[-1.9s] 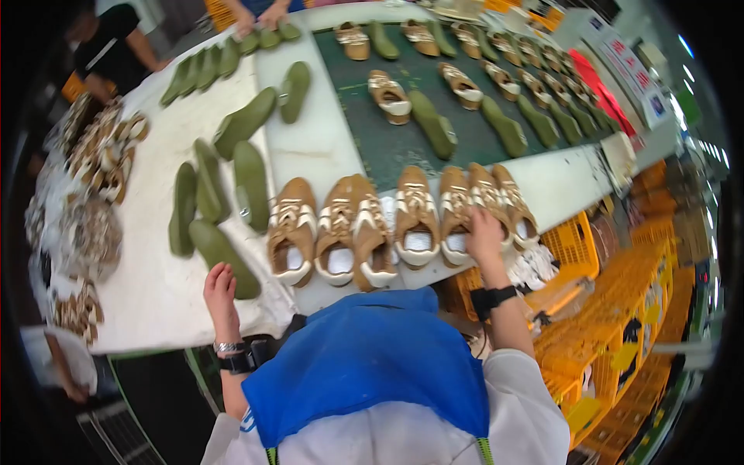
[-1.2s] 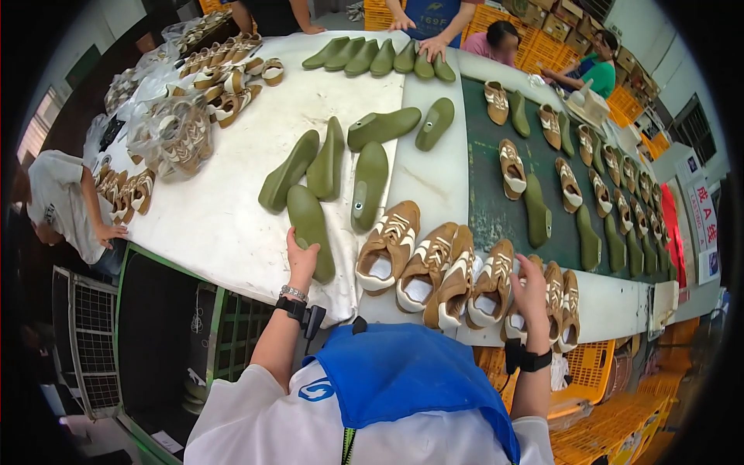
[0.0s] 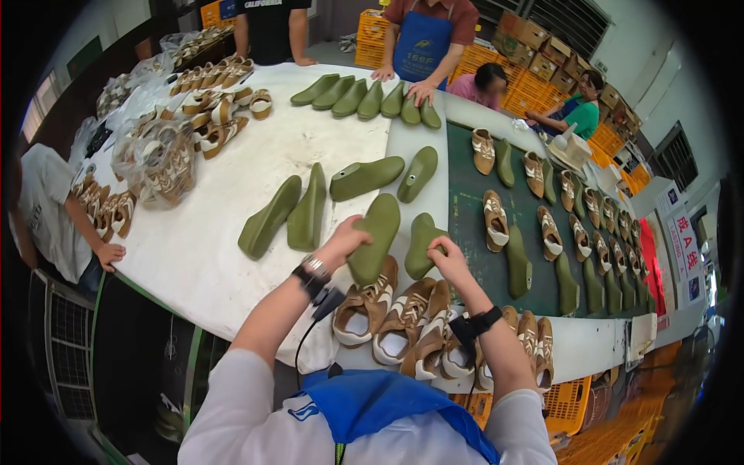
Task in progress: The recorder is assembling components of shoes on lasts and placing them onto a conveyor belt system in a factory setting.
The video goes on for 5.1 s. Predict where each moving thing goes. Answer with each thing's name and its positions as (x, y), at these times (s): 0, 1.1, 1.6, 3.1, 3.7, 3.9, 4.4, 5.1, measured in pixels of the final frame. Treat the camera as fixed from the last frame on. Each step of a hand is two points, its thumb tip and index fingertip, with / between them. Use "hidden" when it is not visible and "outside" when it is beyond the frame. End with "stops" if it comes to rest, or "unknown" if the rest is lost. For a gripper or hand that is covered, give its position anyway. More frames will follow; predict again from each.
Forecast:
green shoe last: (374, 237) (400, 234) stops
green shoe last: (366, 178) (362, 195) (347, 232) stops
green shoe last: (417, 173) (417, 173) (417, 173) (459, 165) (462, 242) (462, 246) (470, 251) (486, 264)
green shoe last: (307, 209) (307, 209) (307, 209) (311, 209) (308, 235) (306, 236) (305, 238) (302, 222)
brown and white sneaker upper: (458, 349) (458, 349) (473, 345) (463, 351) (463, 351) (463, 351) (463, 351) (469, 344)
left hand: (370, 239)/(365, 218) (352, 204)/(347, 180) (341, 256)/(330, 224) (313, 237)/(296, 209) (308, 262)/(295, 234) (307, 266)/(293, 237) (306, 263)/(294, 234) (315, 257)/(298, 226)
right hand: (430, 251)/(432, 247) (481, 385)/(484, 372) (464, 374)/(462, 363) (472, 170)/(471, 169) (458, 274)/(462, 247) (459, 266)/(469, 251) (468, 270)/(474, 248) (452, 384)/(458, 368)

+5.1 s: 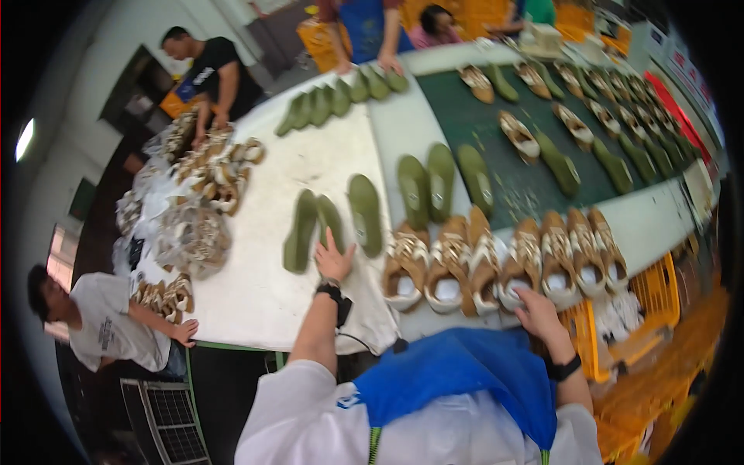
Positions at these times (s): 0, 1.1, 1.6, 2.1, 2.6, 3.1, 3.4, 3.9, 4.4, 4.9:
green shoe last: (329, 223) (333, 233) (345, 228) stops
green shoe last: (300, 231) (300, 231) (300, 231) (301, 228) (308, 228) (318, 229) (325, 249) stops
left hand: (352, 248)/(326, 228) (353, 260)/(317, 245) (362, 261)/(328, 235) (307, 256)/(282, 238) (326, 269)/(310, 248) (327, 253)/(309, 243) (340, 276)/(321, 269) (305, 314)/(288, 315) unknown

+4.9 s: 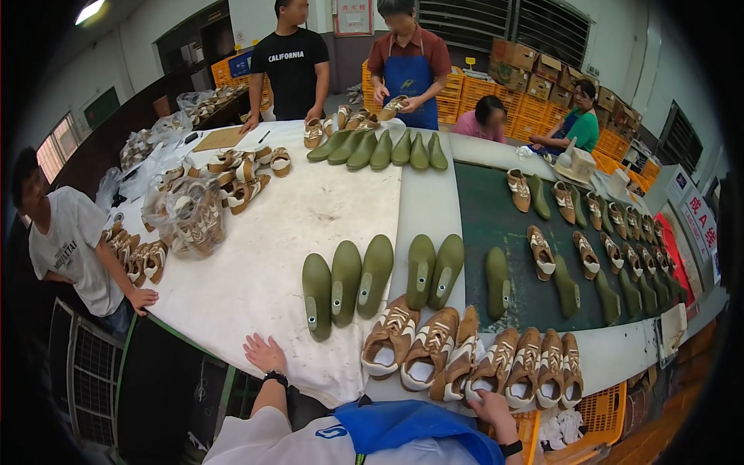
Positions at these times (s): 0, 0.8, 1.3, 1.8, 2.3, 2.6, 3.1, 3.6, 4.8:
brown and white sneaker upper: (492, 366) (491, 366) (492, 366) (489, 366) (495, 365) (499, 365) (515, 273) (473, 240) (482, 238)
right hand: (469, 403)/(477, 393) (466, 405)/(476, 398) (466, 403)/(479, 398) (463, 404)/(476, 399) (460, 406)/(471, 399) (464, 407)/(474, 401) (510, 307)/(514, 295) (492, 269)/(490, 254) (479, 273)/(476, 267)

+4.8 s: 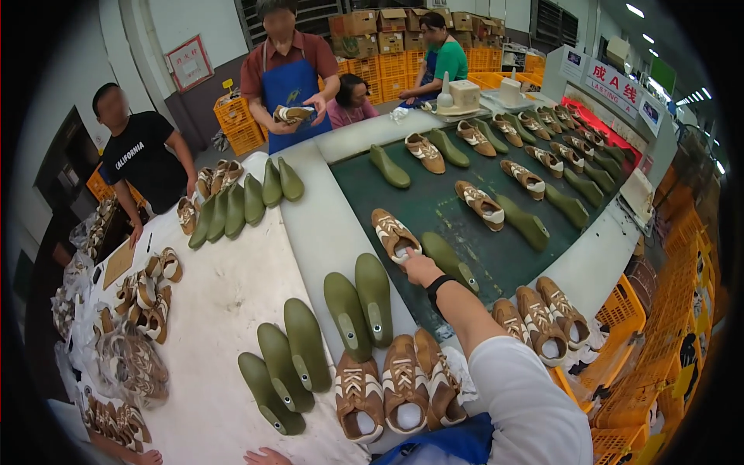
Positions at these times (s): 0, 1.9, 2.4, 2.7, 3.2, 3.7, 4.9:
brown and white sneaker upper: (395, 237) (430, 232) stops
brown and white sneaker upper: (359, 396) (359, 396) (359, 396) (359, 396) (360, 392) (256, 324) (317, 367)
right hand: (412, 273)/(406, 268) (687, 326)/(694, 277) unknown

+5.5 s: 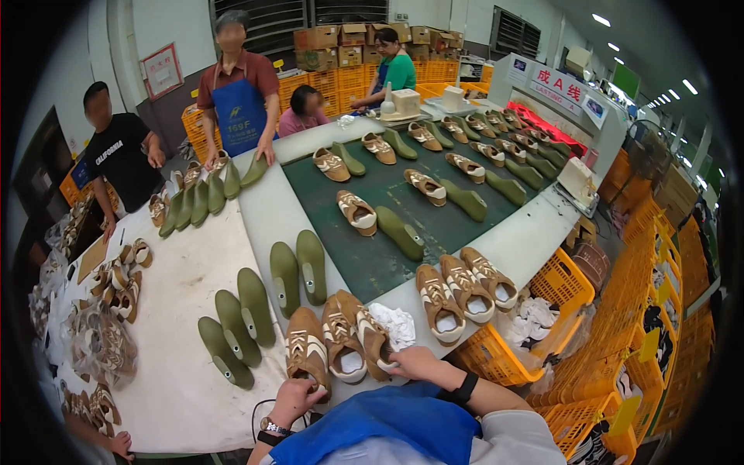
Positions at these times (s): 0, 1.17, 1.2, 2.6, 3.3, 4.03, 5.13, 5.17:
green shoe last: (312, 266) (312, 266) (312, 266) (312, 251) (298, 253) (311, 260) stops
left hand: (322, 398)/(313, 392) (229, 406)/(215, 407) (229, 406)/(214, 407) (232, 401)/(217, 403) (234, 410)/(218, 411) (243, 404)/(225, 405) unknown
right hand: (389, 373)/(391, 361) (408, 352)/(402, 348) (405, 351)/(400, 346) (319, 280)/(314, 277) (312, 285)/(306, 280) (326, 287)/(322, 272) stops

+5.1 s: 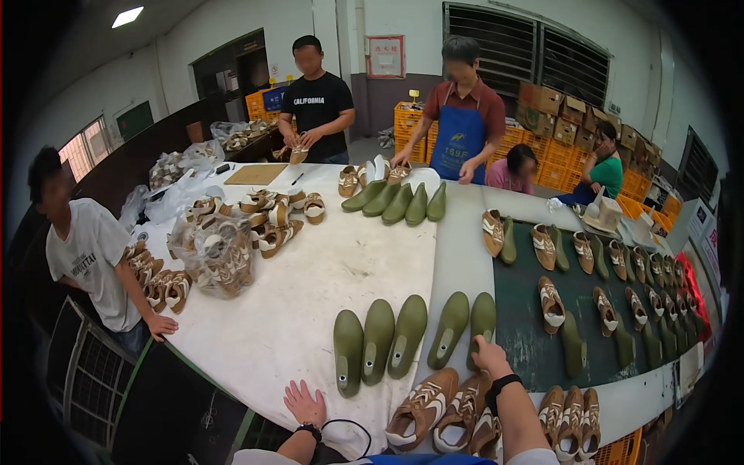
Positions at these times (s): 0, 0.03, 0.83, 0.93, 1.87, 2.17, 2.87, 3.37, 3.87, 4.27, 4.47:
green shoe last: (482, 327) (483, 327) (480, 325) (482, 326) (529, 329) (518, 344) (518, 347) (515, 347) (517, 345) (519, 350) (520, 340)
right hand: (473, 355)/(477, 341) (473, 354)/(478, 340) (474, 354)/(478, 341) (474, 355)/(478, 341) (540, 329)/(537, 328) (520, 365)/(520, 359) (514, 378)/(514, 374) (514, 380)/(513, 374) (517, 376)/(517, 370) (522, 381)/(523, 373) (526, 378)/(527, 369)

